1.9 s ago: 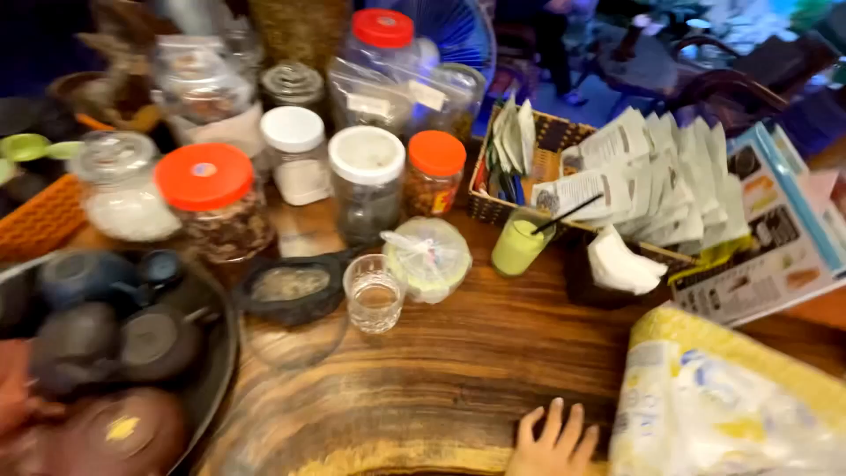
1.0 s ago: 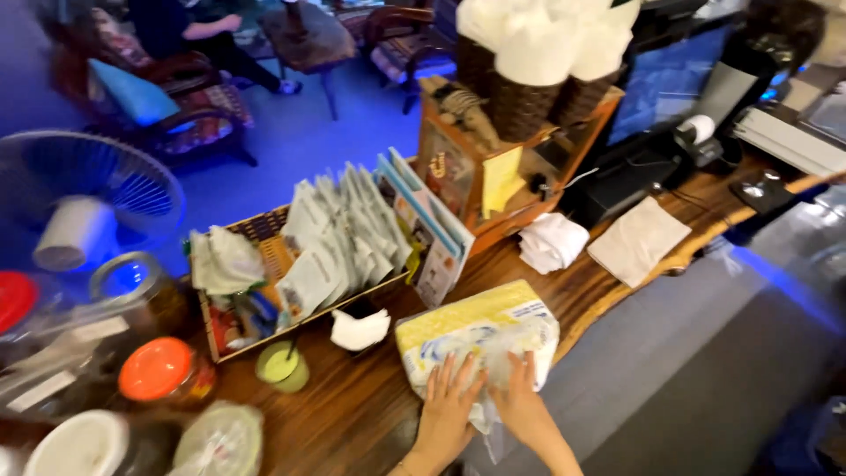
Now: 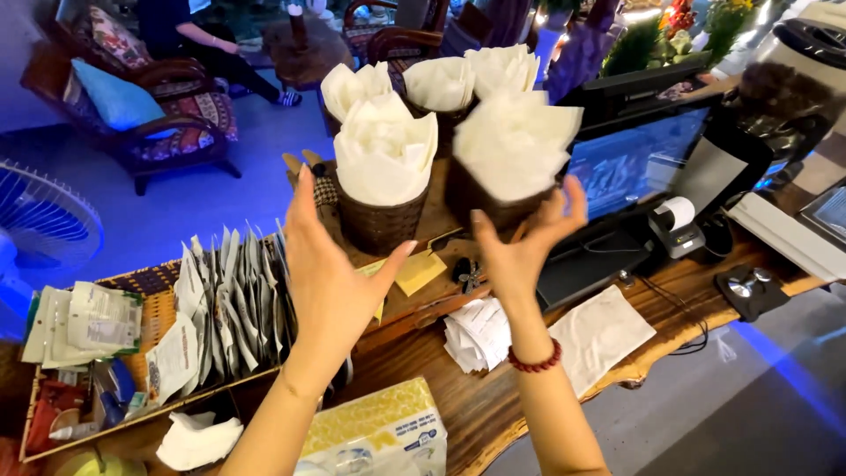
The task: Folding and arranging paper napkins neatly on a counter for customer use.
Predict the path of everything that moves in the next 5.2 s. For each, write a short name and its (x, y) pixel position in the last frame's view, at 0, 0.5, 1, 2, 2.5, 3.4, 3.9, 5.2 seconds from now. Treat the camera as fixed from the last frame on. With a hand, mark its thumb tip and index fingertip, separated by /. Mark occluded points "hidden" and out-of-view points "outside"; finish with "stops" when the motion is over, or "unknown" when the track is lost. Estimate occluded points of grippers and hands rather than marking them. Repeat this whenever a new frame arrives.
Arosa napkin pack: (377, 436) (377, 436) (377, 436) (377, 436) (377, 436) (377, 436) (377, 436) (464, 440)
round wicker napkin holder: (383, 182) (336, 182) (351, 180) (431, 145) (430, 166) (430, 166) hidden hidden
square wicker napkin holder: (509, 165) (553, 147) (516, 140) (516, 140) (516, 140) (516, 140) hidden hidden
round dark wicker napkin holder: (438, 106) (438, 106) (438, 106) (492, 72) (522, 54) (309, 431) outside outside
square dark wicker napkin holder: (354, 95) (354, 95) (354, 95) (354, 95) (354, 95) (248, 280) outside outside
stack of white napkins: (438, 82) (438, 82) (438, 82) hidden hidden hidden outside outside
left hand: (405, 244)/(308, 174) (391, 231)/(284, 184) (401, 230)/(299, 188) (453, 199)/(376, 131) (367, 183)/(283, 95) (276, 358)/(120, 254) outside (421, 475)/(401, 420)
right hand: (479, 211)/(571, 176) (514, 184)/(608, 157) (446, 153)/(457, 124) unknown

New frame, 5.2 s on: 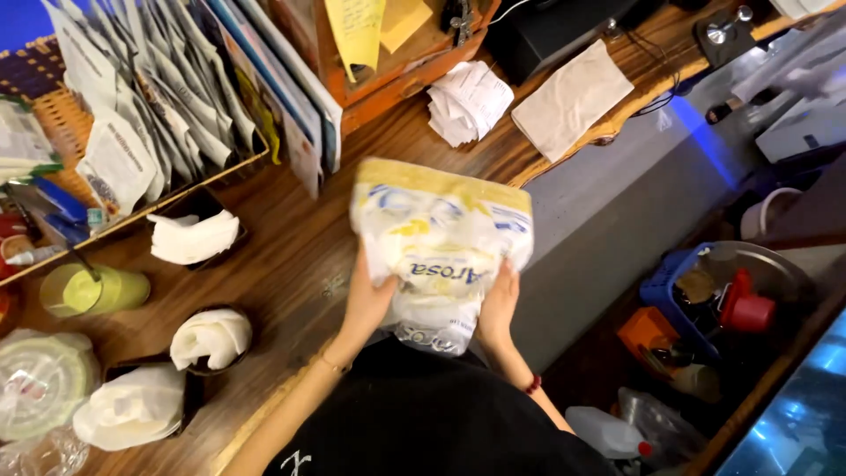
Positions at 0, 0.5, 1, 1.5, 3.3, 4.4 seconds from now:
Arosa napkin pack: (440, 249) (496, 187) (469, 188) (475, 188) (401, 201) (401, 201)
round dark wicker napkin holder: (211, 344) (211, 344) (211, 344) (211, 344) (240, 304) (238, 279)
square dark wicker napkin holder: (139, 405) (139, 405) (139, 405) (139, 405) outside hidden
stack of white napkins: (210, 338) (210, 338) (210, 338) (210, 338) (205, 333) (153, 446)
left hand: (393, 275)/(365, 231) (433, 195)/(428, 137) (423, 183)/(429, 145) (388, 239)/(364, 192) outside outside/(110, 448)
right hand: (501, 262)/(487, 253) (507, 267)/(506, 257) (489, 236)/(485, 229) (481, 263)/(460, 248) (191, 335)/(189, 316) outside/(131, 419)

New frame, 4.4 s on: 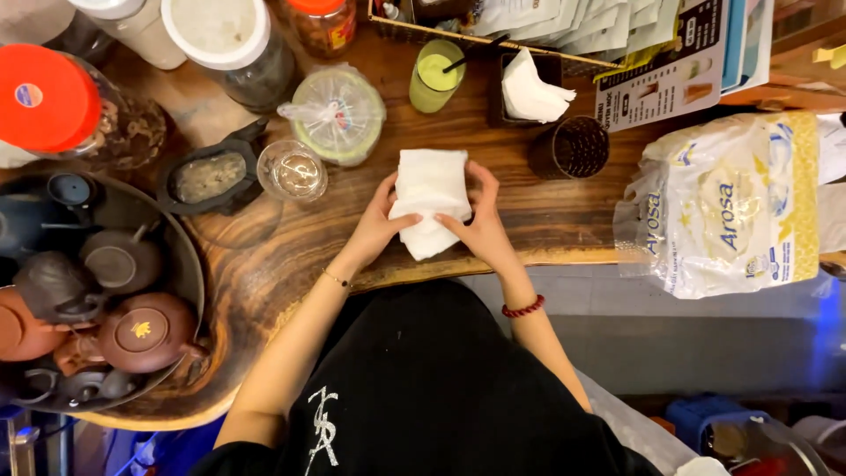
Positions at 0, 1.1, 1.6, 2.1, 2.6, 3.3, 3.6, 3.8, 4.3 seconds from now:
stack of white napkins: (431, 198) (449, 173) (438, 171) (438, 171) (421, 162) (420, 161) (410, 161) stops
fanned white napkins: hidden hidden (392, 219) (356, 203) (342, 199) (348, 200) (348, 200) (349, 200) (358, 211)
left hand: (420, 216)/(407, 172) (436, 192)/(396, 153) (376, 239)/(369, 200) (340, 238)/(355, 216) (338, 229)/(360, 207) (332, 230)/(340, 207) (327, 230)/(334, 206) (331, 226)/(317, 200) (326, 223)/(312, 202)
right hand: (437, 219)/(472, 167) (479, 208)/(488, 207) (410, 248)/(412, 242) (376, 225)/(377, 226) (432, 158)/(455, 139) (441, 147)/(451, 136) (454, 139)/(460, 135) (470, 143)/(477, 138) (371, 179)/(373, 165)

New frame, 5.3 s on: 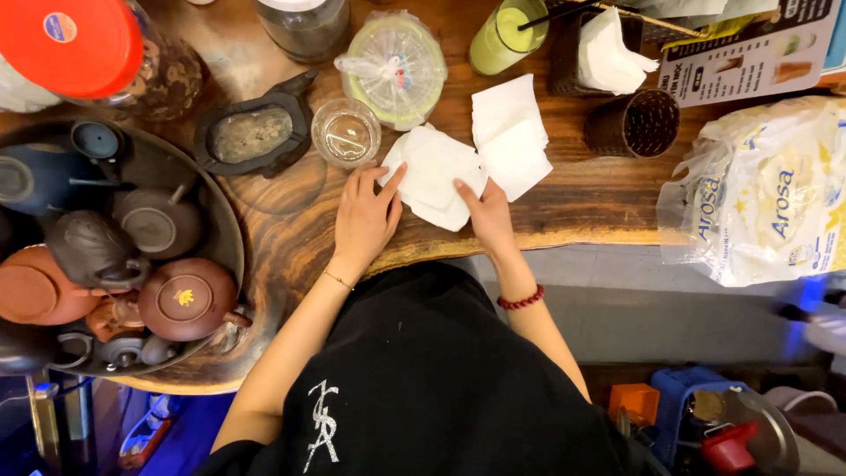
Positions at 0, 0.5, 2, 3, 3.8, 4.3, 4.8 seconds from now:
fanned white napkins: (434, 176) (424, 170) (420, 181) (410, 196) stops
clear drinking glass: (346, 132) (346, 132) (346, 132) (352, 98) (355, 119) (313, 140) (308, 134)
dark oval dish: (252, 135) (252, 135) (252, 135) (286, 128) outside outside outside
left hand: (396, 198)/(404, 166) (403, 195)/(402, 167) (430, 201)/(440, 165) (315, 171)/(260, 116) (68, 235)/outside outside outside
right hand: (457, 184)/(456, 170) (531, 185)/(527, 174) (446, 171)/(458, 138) (330, 138)/(359, 57) (340, 148)/(362, 75) (301, 170)/(319, 102) (298, 165)/(314, 96)

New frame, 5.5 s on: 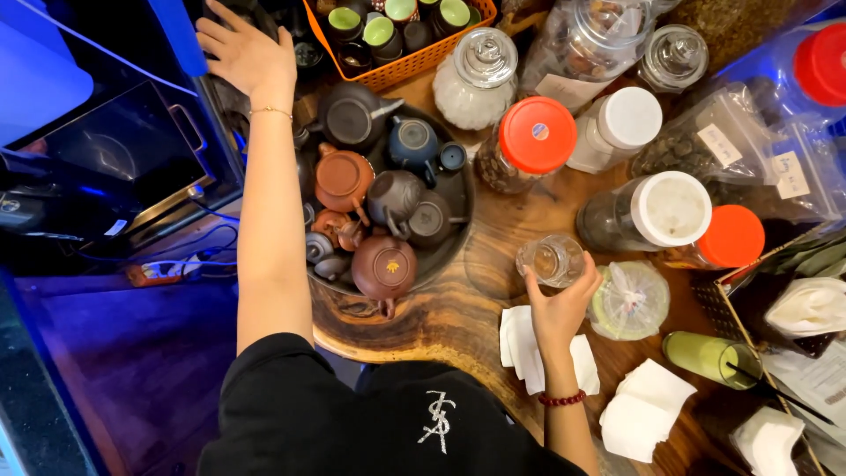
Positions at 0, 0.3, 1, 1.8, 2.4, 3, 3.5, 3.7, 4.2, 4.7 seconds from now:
stack of white napkins: (645, 409) (645, 409) (645, 409) (645, 409) (645, 409) (645, 409) (645, 409) (645, 409) (669, 460) (698, 475)
fanned white napkins: (539, 350) (539, 350) (539, 350) (539, 350) (539, 350) (565, 391) (553, 337) (556, 333) (569, 349) (556, 342)
clear drinking glass: (550, 262) (555, 258) (567, 279) (556, 256) (555, 241) stops
dark oval dish: (251, 24) (257, 30) (244, 71) (244, 71) hidden hidden hidden hidden hidden hidden
plastic-wrapped cup of green drink: (629, 300) (629, 300) (629, 300) (629, 300) (666, 310) (676, 322) (668, 334) stops
left hand: (281, 28)/(206, 2) (285, 38)/outside (127, 69)/(176, 69) (174, 125)/(142, 103) (584, 346)/(598, 318) (572, 383)/(573, 338) (548, 324)/(550, 304) (563, 379)/(593, 358) (572, 398)/(603, 382) (564, 394)/(582, 364)
right hand: (527, 270)/(587, 253) (530, 268)/(593, 250) (544, 291)/(602, 272) (531, 263)/(594, 243) (608, 302)/(656, 290) (621, 334)/(713, 336) (576, 362)/(616, 365) (610, 394)/(617, 397) outside outside

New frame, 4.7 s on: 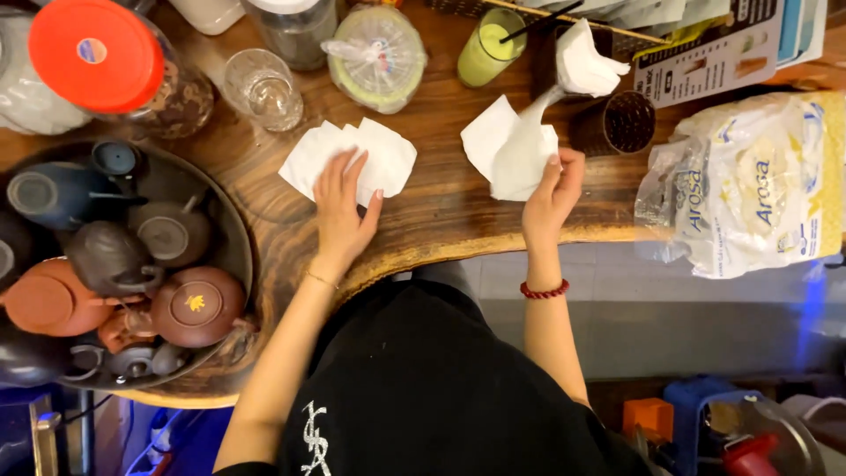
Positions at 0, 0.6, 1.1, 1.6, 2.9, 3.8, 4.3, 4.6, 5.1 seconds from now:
fanned white napkins: (348, 161) (326, 161) (326, 161) (326, 161) (326, 161) (353, 152) (335, 149) stops
small bunch of white napkins: (525, 152) (419, 159) (409, 160) (415, 154) (404, 159) (431, 158) (435, 157) (437, 159) (449, 161)
left hand: (379, 191)/(364, 155) (373, 147)/(421, 139) (384, 171)/(407, 160) (363, 153)/(386, 134) (394, 165)/(397, 146) (332, 144)/(319, 135) (361, 160)/(344, 132) (392, 164)/(373, 143) (410, 150)/(404, 145)
right hand: (553, 161)/(551, 160) (451, 204)/(461, 178) (460, 162)/(459, 151) (468, 148)/(466, 137) (434, 139)/(431, 136) (450, 150)/(456, 141) (458, 149)/(462, 142) (464, 155)/(470, 144) (468, 158)/(476, 146)

